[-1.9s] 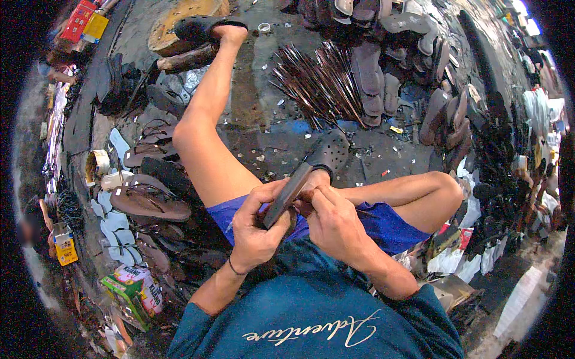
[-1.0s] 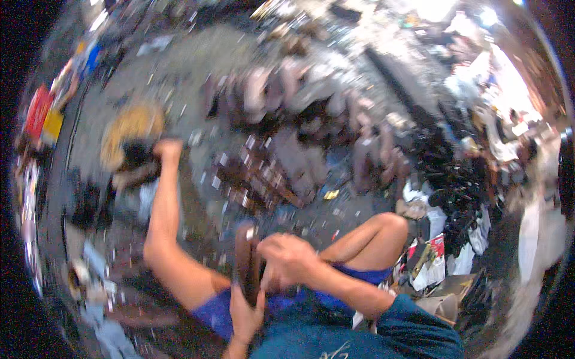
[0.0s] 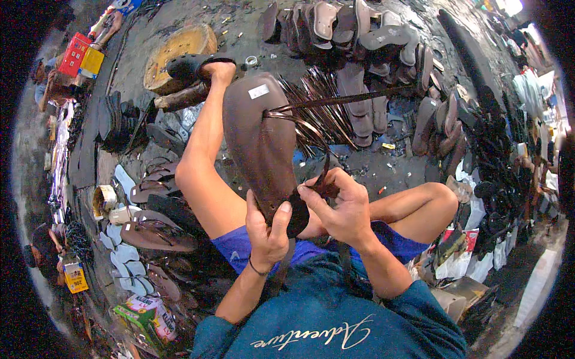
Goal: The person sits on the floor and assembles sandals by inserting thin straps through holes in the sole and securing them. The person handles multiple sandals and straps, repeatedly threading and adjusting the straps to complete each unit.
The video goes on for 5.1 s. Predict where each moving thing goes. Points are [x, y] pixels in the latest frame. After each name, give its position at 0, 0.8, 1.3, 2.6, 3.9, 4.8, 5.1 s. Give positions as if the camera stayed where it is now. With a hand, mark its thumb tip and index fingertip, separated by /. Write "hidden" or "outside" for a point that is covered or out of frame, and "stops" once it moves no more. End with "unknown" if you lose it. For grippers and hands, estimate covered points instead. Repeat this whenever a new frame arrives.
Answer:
brown sandal sole: [265, 148] [269, 152] [248, 177] [259, 152] [270, 190] [263, 224] [253, 216]
thin glossy brown strap: [310, 121] [312, 121] [287, 124] [297, 116] [323, 171] [284, 220] [277, 209]
left hand: [283, 203]/[271, 181] [282, 205]/[275, 188] [261, 216]/[248, 191] [283, 206]/[266, 178] [242, 230]/[236, 202] [272, 245]/[268, 219] [263, 223]/[254, 196]
right hand: [304, 191]/[311, 188] [298, 199]/[303, 192] [292, 205]/[291, 199] [297, 194]/[306, 185] [355, 140]/[343, 136] [284, 228]/[286, 220] [291, 213]/[297, 187]

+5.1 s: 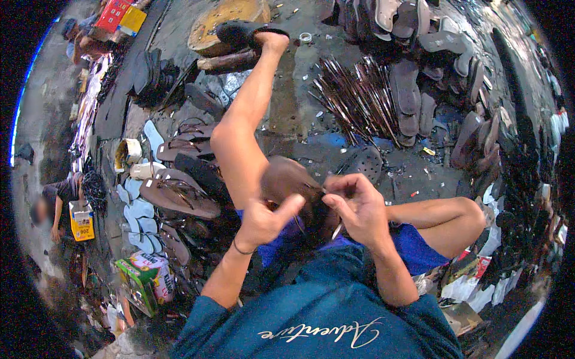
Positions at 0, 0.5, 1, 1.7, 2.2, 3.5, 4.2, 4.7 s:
brown sandal sole: [292, 193] [333, 187] [200, 116] hidden hidden [198, 117] stops
thin glossy brown strap: [316, 190] [348, 169] [204, 104] hidden hidden hidden hidden hidden
brown sandal sole: [406, 87] [406, 87] [407, 78] [316, 117] [256, 192] stops
left hand: [299, 202]/[295, 172] [306, 211]/[313, 204] [200, 123]/[181, 111] [293, 129]/[290, 113] [230, 195]/[225, 187] [313, 125]/[306, 111] [306, 137]/[301, 118] [320, 154]/[317, 136]
right hand: [329, 198]/[340, 172] [363, 145]/[361, 137] [390, 97]/[407, 85] [306, 158]/[307, 154] [382, 113]/[387, 107] [341, 175]/[337, 173] [341, 177]/[337, 165] [335, 176]/[336, 157]

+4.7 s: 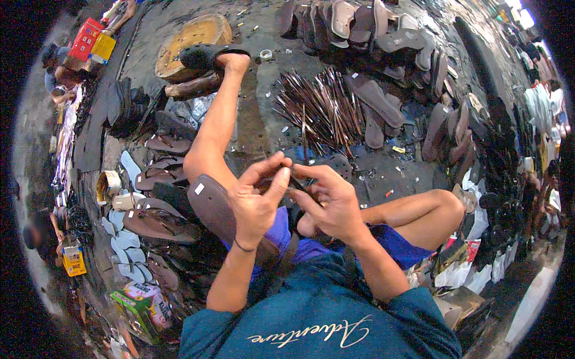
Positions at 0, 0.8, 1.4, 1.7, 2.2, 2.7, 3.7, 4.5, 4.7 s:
brown sandal sole: [226, 217] [248, 218] [275, 218] [267, 218] [278, 219] [285, 220] [293, 200] [259, 159] [260, 160]
thin glossy brown strap: [296, 182] [264, 214] [292, 215] [290, 218] [293, 220] [302, 225] [309, 182] [295, 136] [297, 139]
left hand: [284, 171]/[279, 154] [255, 227]/[234, 207] [274, 233]/[265, 218] [274, 235]/[265, 224] [277, 237]/[270, 224] [284, 237]/[281, 224] [298, 236]/[281, 220] [275, 205]/[265, 186] [276, 206]/[266, 187]
right hand: [301, 191]/[300, 173] [267, 219]/[268, 209] [283, 218]/[293, 213] [288, 222]/[289, 215] [299, 235]/[300, 229] [309, 228]/[305, 223] [315, 186]/[317, 177] [295, 194]/[302, 188] [296, 201]/[305, 195]

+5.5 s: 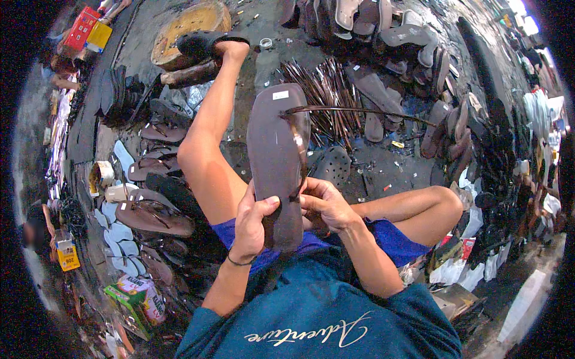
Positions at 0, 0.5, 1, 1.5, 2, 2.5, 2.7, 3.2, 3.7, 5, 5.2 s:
brown sandal sole: [279, 166] [270, 185] [262, 206] [265, 211] [255, 185] [309, 199] [299, 176] [159, 140] stops
thin glossy brown strap: [301, 135] [328, 170] [288, 211] [292, 211] [269, 186] [321, 177] [306, 157] [225, 145] [158, 137] stops
brown sandal sole: [376, 92] [376, 92] [376, 92] [376, 92] [376, 92] [376, 92] [376, 92] [368, 84] [228, 210] stops
thin glossy brown strap: hidden hidden hidden hidden hidden hidden hidden hidden [338, 99] [316, 174] [319, 179]
left hand: [274, 200]/[276, 175] [248, 226]/[243, 199] [272, 216]/[266, 194] [277, 228]/[274, 197] [243, 187]/[234, 168] [293, 225]/[305, 212] [299, 187]/[273, 151] [169, 141]/[143, 139] [208, 202]/[174, 182] [298, 111]/[294, 99] [303, 121]/[299, 110]
right hand: [296, 198]/[293, 192] [362, 142]/[350, 136] [290, 209]/[291, 198] [291, 219]/[295, 213] [296, 201]/[313, 167] [334, 148]/[331, 140] [313, 131]/[308, 120] [369, 109]/[386, 93] [337, 101]/[342, 101] [317, 162]/[307, 155] [313, 158]/[309, 151]

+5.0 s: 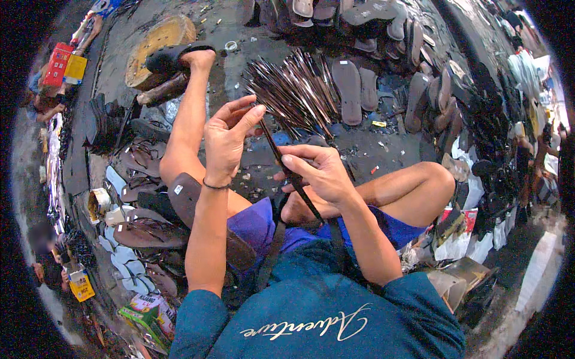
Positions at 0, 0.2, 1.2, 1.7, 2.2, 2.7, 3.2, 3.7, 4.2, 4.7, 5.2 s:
brown sandal sole: [207, 218] [207, 218] [213, 207] [241, 204] [247, 205] [259, 207] [273, 212] [272, 181] [224, 166] [230, 153] [246, 147]
thin glossy brown strap: [287, 169] [292, 173] [230, 195] [259, 198] [262, 207] [275, 210] [291, 218] [292, 174] [235, 144] [263, 127] [287, 141]
left hand: [259, 109]/[254, 99] [265, 119]/[261, 108] [212, 208]/[194, 196] [245, 221]/[234, 207] [252, 221]/[244, 207] [258, 223]/[254, 207] [273, 230]/[268, 212] [275, 209]/[256, 193] [240, 192]/[228, 173] [254, 202]/[234, 175] [255, 197]/[245, 182]
right hand: [286, 157]/[277, 151] [281, 154]/[278, 147] [231, 199]/[234, 192] [248, 201]/[258, 194] [266, 212]/[260, 202] [282, 223]/[273, 211] [298, 224]/[291, 212] [295, 182]/[294, 171] [281, 190]/[282, 182] [268, 190]/[271, 183] [270, 199]/[272, 183]

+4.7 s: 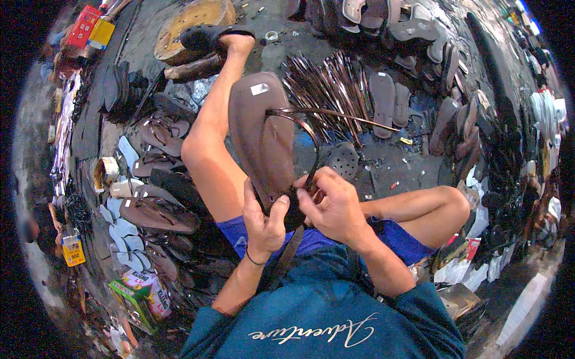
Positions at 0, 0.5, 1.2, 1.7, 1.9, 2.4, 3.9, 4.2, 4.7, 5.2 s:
brown sandal sole: [265, 145] [281, 141] [264, 139] [269, 138] [282, 138] [273, 144] [252, 172] [263, 202] [275, 206] [266, 189]
thin glossy brown strap: [305, 126] [324, 143] [315, 114] [320, 120] [334, 126] [324, 121] [317, 173] [290, 199] [299, 209] [276, 188]
left hand: [283, 199]/[265, 168] [284, 194]/[276, 178] [284, 193]/[271, 167] [288, 197]/[274, 172] [291, 199]/[284, 179] [287, 197]/[280, 179] [214, 195]/[198, 167] [272, 210]/[267, 193] [280, 224]/[278, 195] [248, 194]/[243, 171]
right hand: [300, 190]/[304, 183] [297, 199]/[301, 182] [314, 170]/[316, 164] [308, 187]/[313, 180] [309, 188]/[315, 182] [305, 193]/[311, 184] [367, 142]/[358, 134] [291, 205]/[292, 195] [291, 219]/[299, 212] [308, 198]/[325, 164]

